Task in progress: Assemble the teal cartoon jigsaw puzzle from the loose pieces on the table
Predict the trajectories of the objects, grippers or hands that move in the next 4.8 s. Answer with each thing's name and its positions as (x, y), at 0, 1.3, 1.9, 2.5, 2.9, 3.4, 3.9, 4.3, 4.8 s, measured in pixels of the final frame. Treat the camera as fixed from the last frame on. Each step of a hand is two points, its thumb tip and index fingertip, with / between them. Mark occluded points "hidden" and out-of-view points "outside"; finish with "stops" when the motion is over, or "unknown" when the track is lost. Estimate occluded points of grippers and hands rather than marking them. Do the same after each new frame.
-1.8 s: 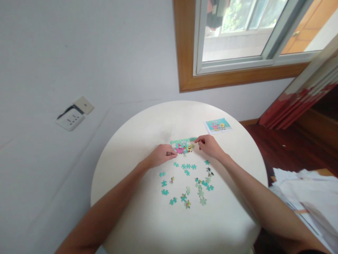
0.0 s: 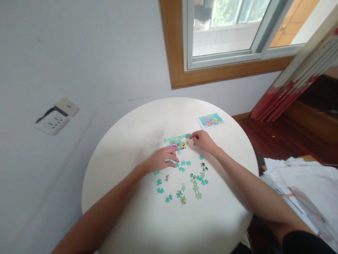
teal and yellow puzzle piece: (193, 176) (191, 176) (188, 136) (188, 142) (187, 145) stops
left hand: (178, 166)/(179, 164) (175, 156)/(178, 158) (174, 150)/(178, 151) stops
right hand: (195, 139)/(190, 140) (196, 177)/(191, 178) (190, 136)/(189, 135) (190, 141)/(190, 140) (189, 144)/(188, 146) (189, 144)/(188, 145) (192, 145)/(186, 146) stops

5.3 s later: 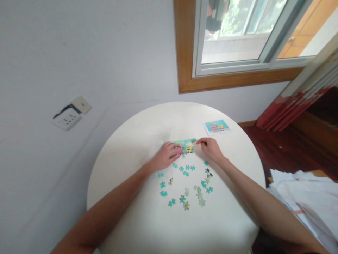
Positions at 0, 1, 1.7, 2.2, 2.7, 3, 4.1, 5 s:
partly assembled cartoon puzzle: (184, 146) (184, 146) (184, 146) (184, 146) (184, 146) (184, 146) (184, 146) (185, 155)
teal puzzle piece: (182, 169) (182, 169) (182, 169) (182, 169) (182, 169) (182, 169) (188, 149) (191, 146)
left hand: (180, 155)/(185, 152) (180, 154)/(181, 145) (180, 156)/(182, 149) (176, 152)/(178, 151) (182, 172)/(183, 169) (182, 171)/(184, 170) (183, 154)/(183, 152) (184, 161)/(188, 155)
right hand: (203, 144)/(196, 144) (201, 142)/(196, 143) (201, 143)/(196, 143) (202, 142)/(197, 142) (202, 142)/(196, 142) (201, 142)/(196, 142) (190, 148)/(189, 148) (193, 146)/(194, 142)

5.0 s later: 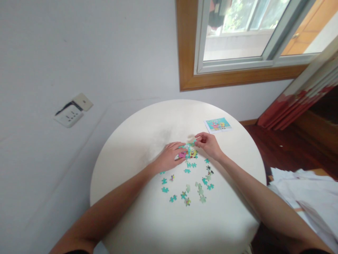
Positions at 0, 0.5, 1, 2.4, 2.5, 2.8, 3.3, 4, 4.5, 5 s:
right hand: (195, 143)/(195, 140) (194, 146)/(191, 148) (193, 146)/(190, 149) (200, 145)/(191, 148) (200, 145)/(191, 148) (200, 145)/(191, 148) (201, 143)/(193, 145) (203, 140)/(199, 139) (215, 181)/(213, 184) (214, 189)/(211, 188)

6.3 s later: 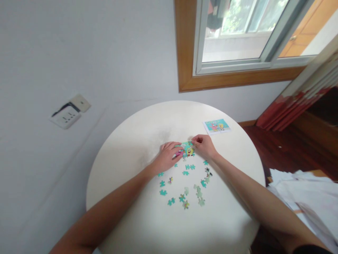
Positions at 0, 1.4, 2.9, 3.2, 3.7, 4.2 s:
right hand: (192, 142)/(192, 142) (198, 143)/(192, 143) (198, 145)/(191, 148) (199, 144)/(191, 147) (193, 151)/(190, 147) (192, 153)/(189, 147)

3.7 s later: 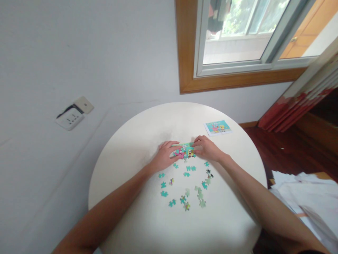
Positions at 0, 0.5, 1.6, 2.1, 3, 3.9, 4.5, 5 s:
puzzle piece with black markings: (210, 176) (210, 176) (210, 176) (210, 176) (210, 176) (209, 176) (211, 176) (191, 151)
left hand: (182, 156)/(183, 148) (182, 156)/(184, 152) (176, 152)/(178, 153) (176, 149)/(178, 149) stops
right hand: (194, 152)/(191, 148) (193, 154)/(190, 148) (202, 138)/(199, 138) (199, 141)/(198, 141) (202, 146)/(201, 147) (215, 178)/(213, 179) (218, 180)/(214, 182) (194, 154)/(193, 155)

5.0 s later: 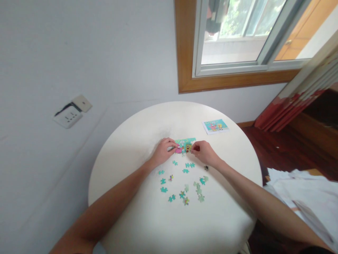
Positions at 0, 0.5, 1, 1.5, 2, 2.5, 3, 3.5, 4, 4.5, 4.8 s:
puzzle piece with black markings: (206, 168) (206, 168) (206, 168) (206, 168) (206, 168) (206, 168) (206, 168) (186, 146) (185, 151) (186, 153) (187, 153)
right hand: (193, 152)/(192, 153) (191, 154)/(189, 154) (191, 152)/(190, 153) (195, 153)/(189, 155) (203, 144)/(197, 144) (210, 166)/(203, 166) (211, 173)/(209, 173) (191, 150)/(191, 151) (187, 153)/(186, 155) (189, 151)/(188, 153) (196, 148)/(190, 149)

